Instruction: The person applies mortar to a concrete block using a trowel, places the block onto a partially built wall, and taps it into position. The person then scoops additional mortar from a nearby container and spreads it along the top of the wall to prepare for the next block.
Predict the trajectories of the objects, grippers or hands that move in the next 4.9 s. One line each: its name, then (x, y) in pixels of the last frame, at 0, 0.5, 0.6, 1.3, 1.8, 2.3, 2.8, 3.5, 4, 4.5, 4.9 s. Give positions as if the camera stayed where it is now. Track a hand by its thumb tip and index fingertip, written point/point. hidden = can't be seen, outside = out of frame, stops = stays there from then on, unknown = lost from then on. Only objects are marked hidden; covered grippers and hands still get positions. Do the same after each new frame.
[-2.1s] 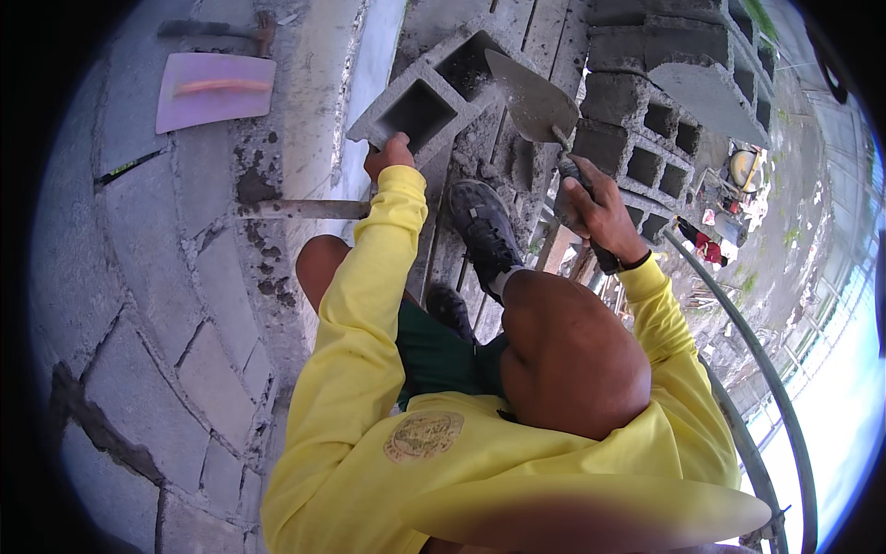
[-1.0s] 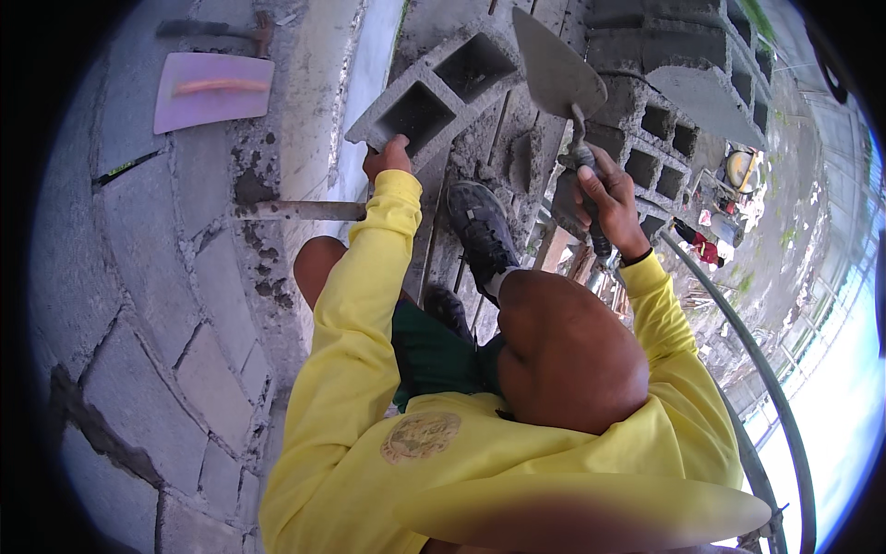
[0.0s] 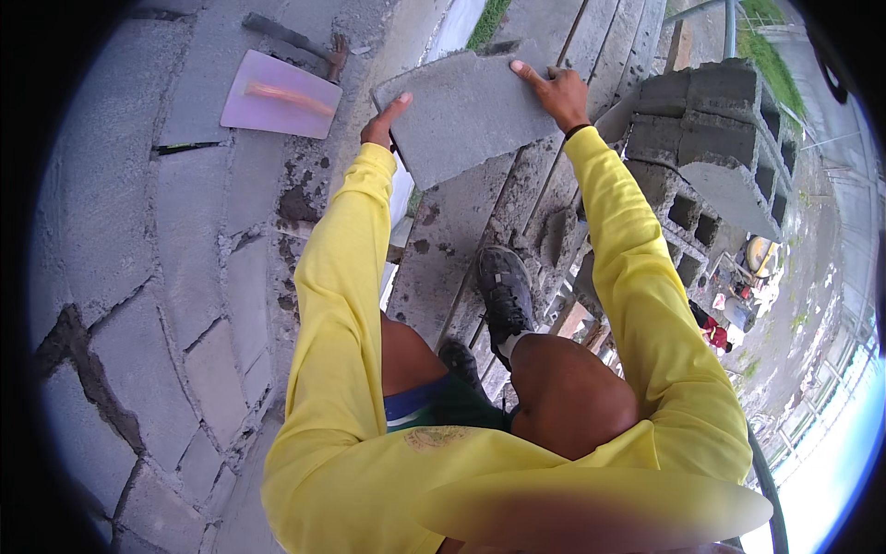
notched hollow concrete block: (464, 114) (412, 221) (385, 275) outside hidden outside outside hidden hidden hidden hidden
left hand: (402, 98)/(402, 99) (289, 195)/(310, 195) (244, 261)/(279, 250) outside unknown
right hand: (511, 74)/(548, 91) (467, 142)/(538, 155) (442, 169)/(535, 162) unknown

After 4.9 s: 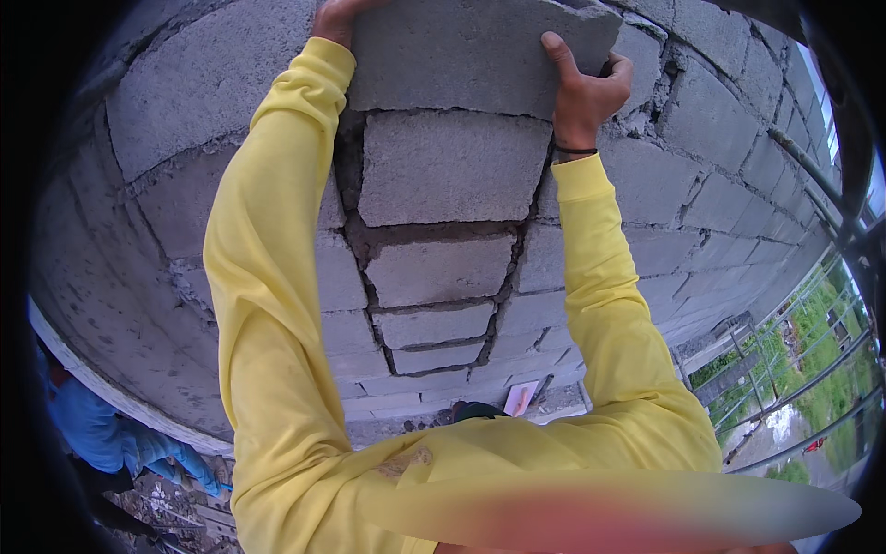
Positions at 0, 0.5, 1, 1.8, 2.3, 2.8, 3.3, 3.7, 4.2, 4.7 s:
notched hollow concrete block: (471, 53) (457, 65) (455, 64) (466, 71) (470, 37) (469, 50) (467, 78) (461, 82) (464, 75) (462, 43)
left hand: outside outside outside outside outside/(364, 11) outside/(376, 5) (387, 15)/(367, 20) (382, 24)/(362, 34) (387, 23)/(367, 31) (293, 86)/(304, 75)
right hand: (545, 39)/(594, 52) (548, 14)/(586, 29) (531, 28)/(593, 32) (549, 26)/(587, 44) (543, 33)/(585, 48) (541, 35)/(584, 32) (558, 39)/(573, 28) (553, 42)/(576, 26) (556, 46)/(583, 39) (577, 177)/(595, 153)

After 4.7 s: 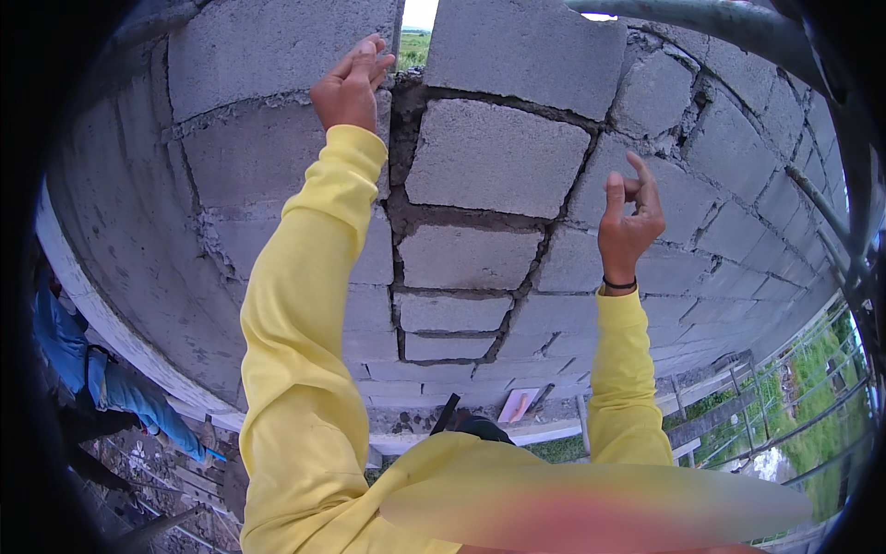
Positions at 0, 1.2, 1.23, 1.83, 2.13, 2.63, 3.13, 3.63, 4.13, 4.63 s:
pointed masonry trowel: hidden (559, 522) (559, 522) (558, 523) (548, 491) (540, 480) (529, 467) (515, 451) (472, 393) (456, 452)
left hand: (364, 60)/(372, 54) outside outside (368, 510)/(361, 514) (386, 517)/(385, 526) (379, 485)/(378, 495) (396, 512)/(398, 522) (403, 521)/(408, 529) (414, 530)/(420, 538) (399, 539)/(404, 536)
right hand: (608, 183)/(626, 164) (502, 542)/(503, 546) (506, 540)/(506, 544) (535, 537)/(532, 540) (537, 508)/(531, 514) (479, 466)/(483, 475) (496, 495)/(499, 503) (517, 488)/(519, 498) (494, 443)/(496, 448) (492, 472)/(496, 470)

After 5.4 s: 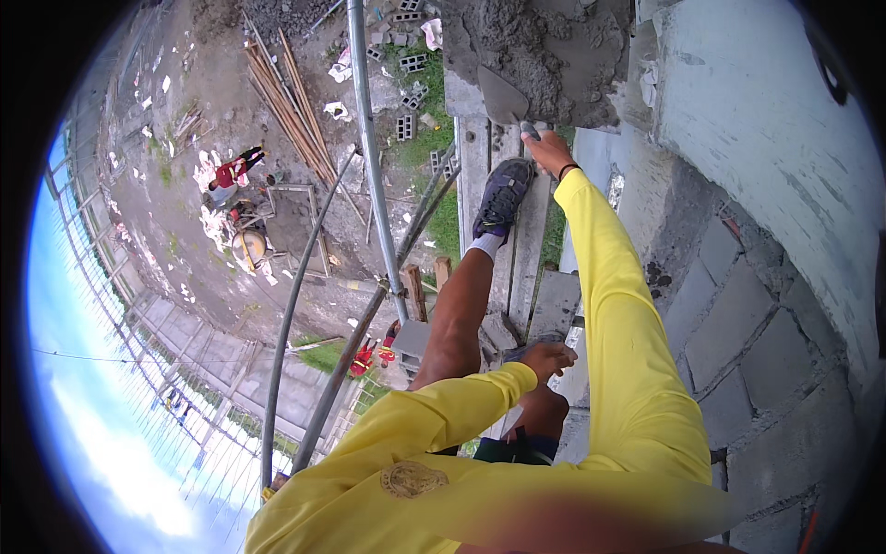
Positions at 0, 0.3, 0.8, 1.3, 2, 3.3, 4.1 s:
pointed masonry trowel: (507, 102) (517, 37) (610, 124) outside hidden outside hidden
left hand: (572, 358)/(573, 360) (576, 362)/(578, 357) (547, 345)/(554, 345) (568, 299)/(571, 290) (584, 247)/(595, 237) (557, 283)/(552, 272) (537, 302)/(537, 294)
right hand: (522, 138)/(532, 152) (514, 50)/(531, 54) (626, 208)/(653, 188) outside unknown

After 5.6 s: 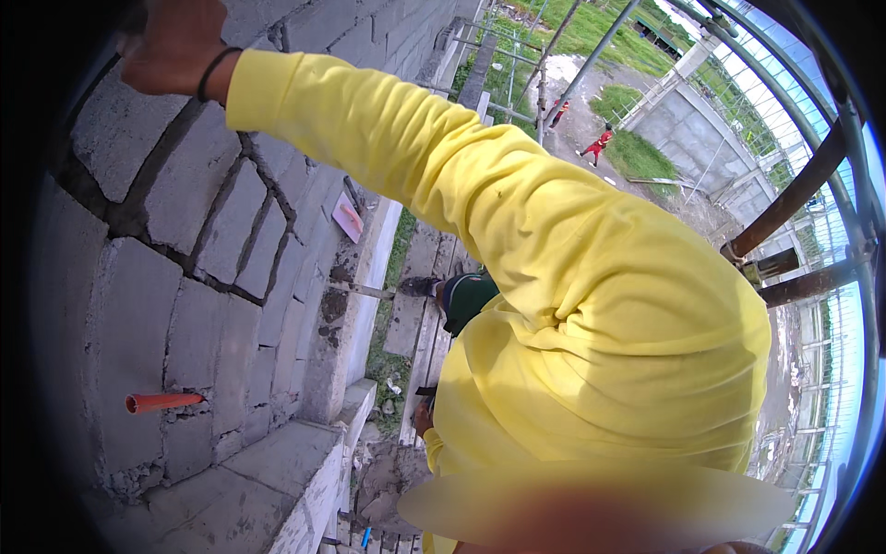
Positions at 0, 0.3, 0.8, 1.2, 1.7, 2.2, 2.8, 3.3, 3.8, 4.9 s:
pointed masonry trowel: hidden (236, 271) (329, 353) (369, 360) (404, 376) (397, 356) (385, 349) (336, 290) (338, 328) (339, 325)
broken concrete block fragment: hidden hidden hidden (459, 273) (459, 273) (469, 284) (450, 256) (392, 271) (384, 299) (335, 110)
left hand: (421, 404)/(420, 398) (414, 395)/(414, 389) (405, 374)/(405, 358) (433, 373)/(427, 372) (436, 394)/(440, 397) (419, 368)/(430, 369) (416, 363)/(422, 366) (376, 296)/(387, 303) (400, 323)/(399, 326) (388, 318)/(381, 317)

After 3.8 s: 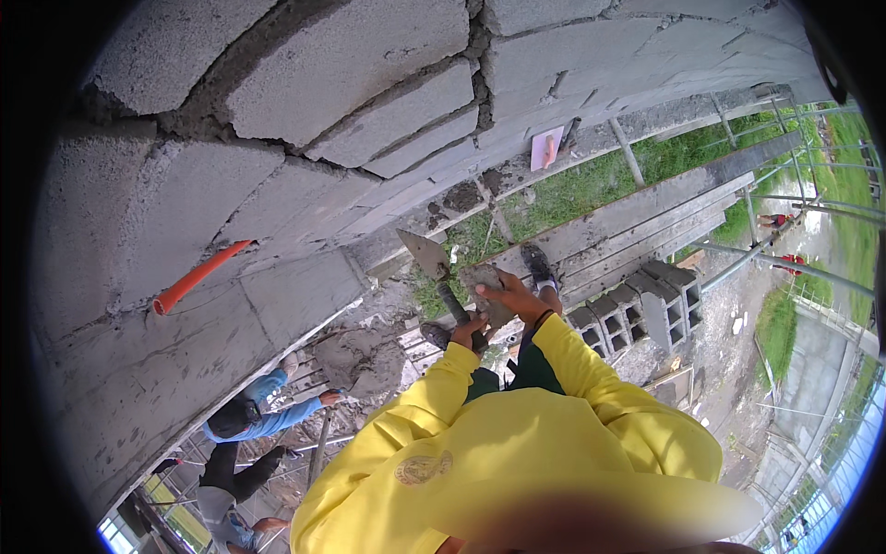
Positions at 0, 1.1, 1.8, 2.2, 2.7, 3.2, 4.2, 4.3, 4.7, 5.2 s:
pointed masonry trowel: (432, 262) (433, 268) (390, 238) (343, 282) (369, 288) (392, 273) (345, 285) (344, 293) (346, 279) (396, 306)
broken concrete block fragment: (487, 294) (629, 77) (432, 280) (407, 298) (422, 303) (441, 287) (406, 261) (408, 263) (413, 298) (439, 297)
left hand: (480, 316)/(477, 313) (474, 308)/(472, 296) (449, 305)/(446, 310) (408, 322)/(411, 322) (427, 320)/(431, 320) (449, 304)/(451, 306) (408, 300)/(411, 285) (403, 297)/(411, 283) (417, 300)/(423, 301) (389, 313)/(419, 303)
right hand: (485, 283)/(483, 269) (664, 78)/(636, 53) (448, 246)/(422, 244) (429, 253)/(421, 260) (436, 250)/(441, 248) (448, 236)/(436, 211) (410, 281)/(410, 247) (410, 288)/(409, 257) (421, 317)/(416, 284) (447, 305)/(437, 281)

